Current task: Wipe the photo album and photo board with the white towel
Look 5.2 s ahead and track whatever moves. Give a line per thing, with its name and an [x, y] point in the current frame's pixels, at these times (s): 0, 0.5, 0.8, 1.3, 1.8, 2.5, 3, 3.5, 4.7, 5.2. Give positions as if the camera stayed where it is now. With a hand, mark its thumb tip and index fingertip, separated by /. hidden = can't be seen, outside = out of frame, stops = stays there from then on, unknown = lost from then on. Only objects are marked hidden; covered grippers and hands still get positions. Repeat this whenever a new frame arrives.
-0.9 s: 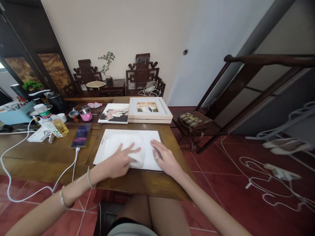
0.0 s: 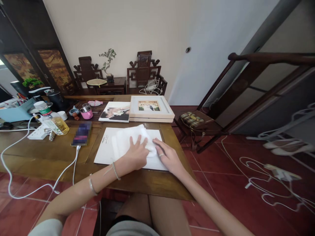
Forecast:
white towel: [133, 142] [142, 173] [133, 141] [138, 130] [135, 160] [136, 149] [133, 132] [114, 136] [101, 164] [111, 128]
left hand: [143, 158]/[147, 154] [161, 197]/[159, 191] [142, 152]/[146, 152] [147, 137]/[150, 138] [144, 177]/[147, 175] [142, 164]/[147, 163] [138, 140]/[144, 141] [114, 149]/[121, 152] [94, 179]/[107, 185] [112, 136]/[117, 138]

